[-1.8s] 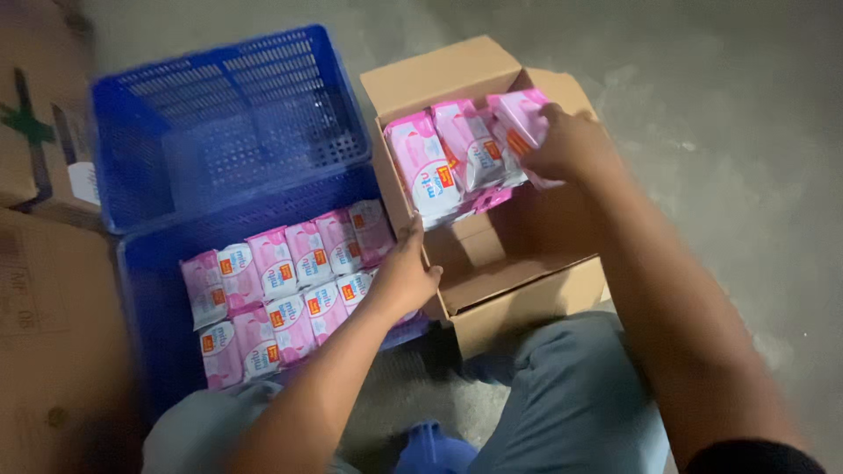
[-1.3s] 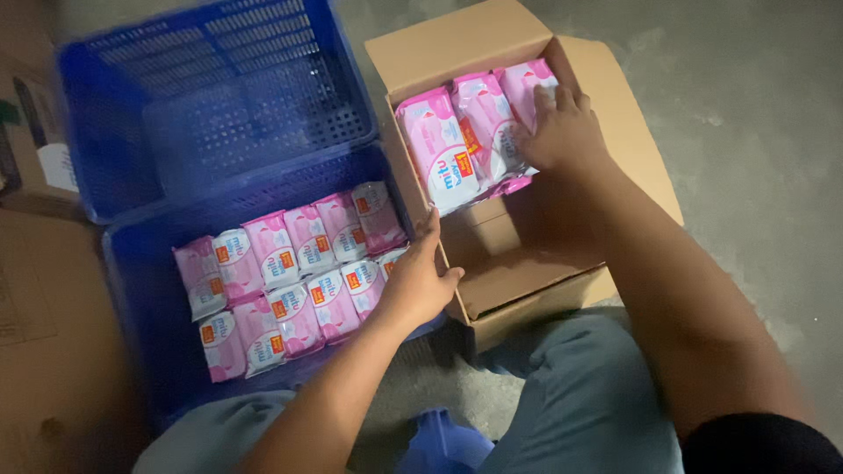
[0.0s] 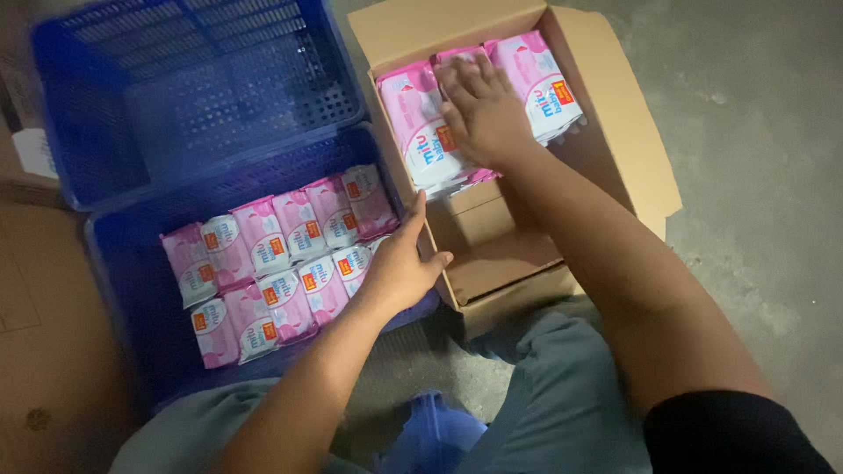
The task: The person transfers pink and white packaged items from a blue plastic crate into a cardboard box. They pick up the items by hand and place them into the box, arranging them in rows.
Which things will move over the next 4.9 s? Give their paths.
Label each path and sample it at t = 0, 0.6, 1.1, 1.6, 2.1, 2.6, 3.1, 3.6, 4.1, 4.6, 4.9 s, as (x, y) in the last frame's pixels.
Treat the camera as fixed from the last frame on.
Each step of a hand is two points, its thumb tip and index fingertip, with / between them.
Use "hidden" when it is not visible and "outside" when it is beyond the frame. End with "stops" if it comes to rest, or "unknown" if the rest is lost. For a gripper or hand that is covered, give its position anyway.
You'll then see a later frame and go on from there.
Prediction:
cardboard divider sheet: (507, 265) (507, 265) (530, 270) (527, 226) (510, 190) (503, 183) (506, 183) (504, 183) (506, 173) stops
left hand: (449, 257)/(420, 192) (454, 253)/(428, 189) (508, 271)/(508, 256) (492, 211)/(489, 211) (448, 184)/(458, 183) (453, 165)/(461, 156) (440, 175)/(458, 162) (448, 177)/(445, 170) (311, 186)/(309, 172) (222, 295)/(215, 293) (221, 307)/(211, 300)
right hand: (445, 106)/(437, 66) (498, 211)/(488, 202) (551, 267)/(548, 253) (560, 212)/(558, 182) (540, 149)/(529, 145) (545, 134)/(541, 124) (560, 145)/(547, 128) (567, 153)/(559, 134) (449, 212)/(444, 167) (328, 282)/(333, 256) (326, 296)/(329, 280)

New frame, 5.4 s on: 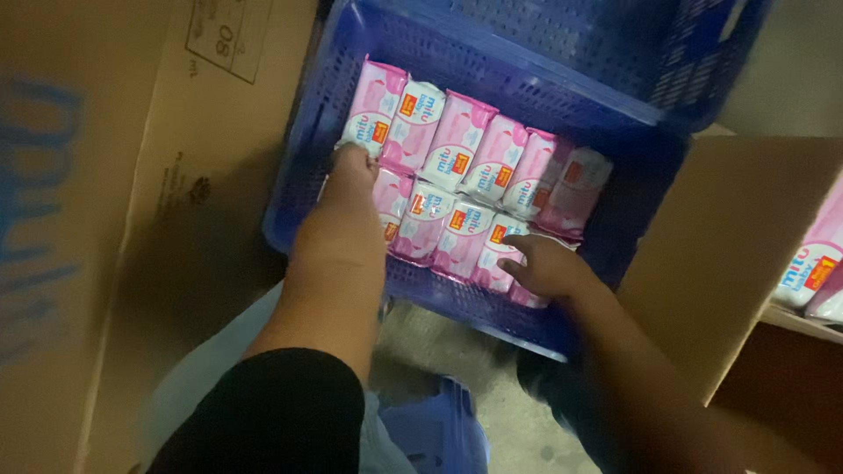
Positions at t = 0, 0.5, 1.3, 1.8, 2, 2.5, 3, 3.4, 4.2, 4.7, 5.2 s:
pink and white wipes pack: (373, 108) (384, 88) outside outside (698, 327) (614, 308) (655, 321) hidden hidden hidden hidden
pink and white wipes pack: (414, 124) (414, 124) (414, 124) (414, 124) (414, 124) (414, 124) (414, 124) (414, 124) (406, 127) (420, 115) (721, 277)
open cardboard box: (771, 309) (771, 309) (771, 309) (815, 335) (833, 354) outside outside outside (837, 316) outside outside
left hand: (357, 145)/(365, 151) (367, 86)/(373, 93) outside (802, 414)/(761, 301) (769, 412)/(780, 329) (765, 420)/(780, 324) (745, 407)/(765, 314) (655, 353)/(623, 320) (394, 148)/(389, 144) (426, 135)/(392, 114) (701, 327)/(697, 261)
right hand: (503, 260)/(501, 241) (515, 256)/(513, 241) outside outside (689, 332)/(662, 323) (594, 291)/(619, 280) (660, 344)/(661, 341) (741, 414)/(759, 374) (607, 421)/(597, 378) (638, 435)/(605, 370) outside/(719, 407)

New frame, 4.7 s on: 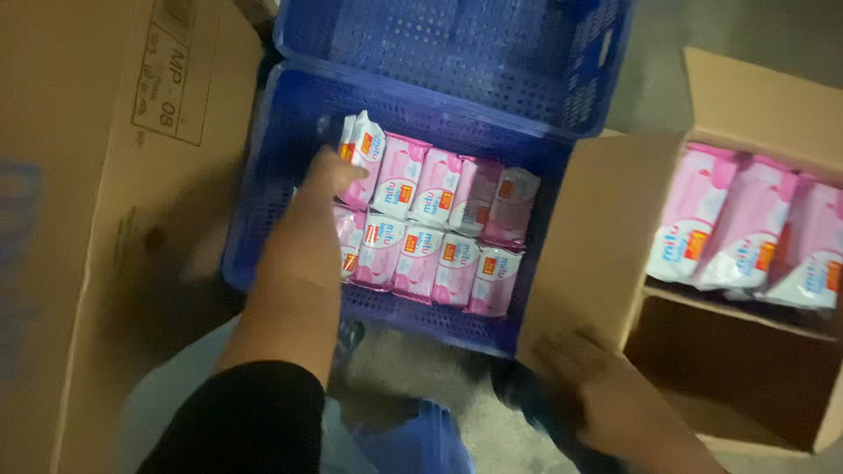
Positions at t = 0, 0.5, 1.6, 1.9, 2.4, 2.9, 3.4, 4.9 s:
pink and white wipes pack: (361, 159) (539, 258) (653, 328) (624, 319) (625, 322) hidden hidden (647, 339)
pink and white wipes pack: (398, 175) (398, 175) (398, 175) (398, 175) (398, 175) (398, 175) (398, 175) (519, 253)
open cardboard box: (724, 290) outside (789, 358) (804, 354) (801, 354) (780, 339) (760, 323) (767, 341)
left hand: (368, 176)/(337, 161) (517, 285)/(523, 239) (644, 392)/(648, 302) (625, 399)/(658, 306) (607, 402)/(651, 305) (559, 410)/(611, 355) (395, 230)/(385, 193) (515, 271)/(503, 250)
right hand: (564, 414)/(525, 357) (612, 409)/(585, 362) (647, 315)/(642, 305) (633, 324)/(634, 331) (648, 337)/(644, 323) (633, 372)/(641, 337) (563, 376)/(556, 332) (581, 414)/(554, 361)

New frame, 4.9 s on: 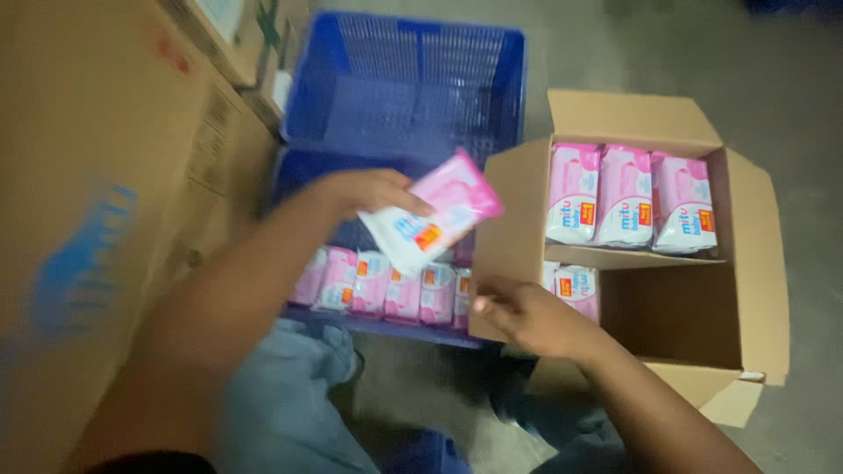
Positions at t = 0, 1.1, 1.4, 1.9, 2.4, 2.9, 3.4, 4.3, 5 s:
pink and white wipes pack: (431, 212) (642, 319) (638, 321) (631, 321) (618, 317) (606, 311) (630, 313) (618, 308) (618, 308)
left hand: (427, 220)/(425, 217) (566, 284)/(567, 229) (557, 281)/(570, 226) (552, 288)/(569, 230) (554, 287)/(570, 229) (553, 288)/(571, 229) (567, 291)/(582, 234) (376, 243)/(375, 240) (419, 231)/(404, 240)
right hand: (477, 298)/(471, 287) (639, 289)/(654, 300) (636, 289)/(643, 288) (638, 299)/(637, 304) (636, 318)/(635, 320) (596, 319)/(625, 299) (629, 288)/(643, 285) (495, 291)/(497, 269) (493, 297)/(489, 276)

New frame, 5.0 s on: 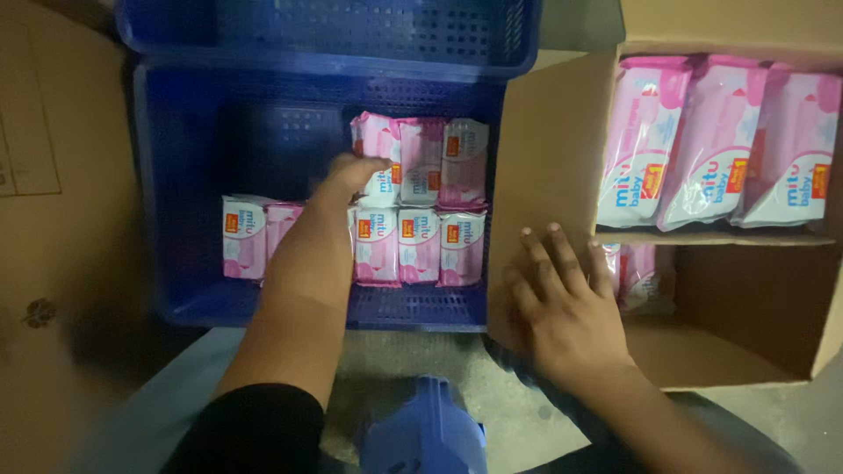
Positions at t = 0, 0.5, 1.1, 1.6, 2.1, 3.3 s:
pink and white wipes pack: (377, 158) (377, 197) (817, 409) (566, 263) (556, 257) hidden
open cardboard box: (705, 224) (709, 235) (709, 235) (709, 235) (709, 235) (718, 258)
left hand: (392, 164)/(373, 173) (376, 210)/(378, 194) (639, 341)/(630, 283) (597, 310)/(627, 241) (598, 312)/(631, 248) (410, 196)/(398, 178)
right hand: (517, 308)/(509, 274) (509, 332)/(515, 289) (837, 404)/(779, 374) (578, 277)/(566, 268) (574, 263)/(568, 259) (491, 326)/(507, 282)

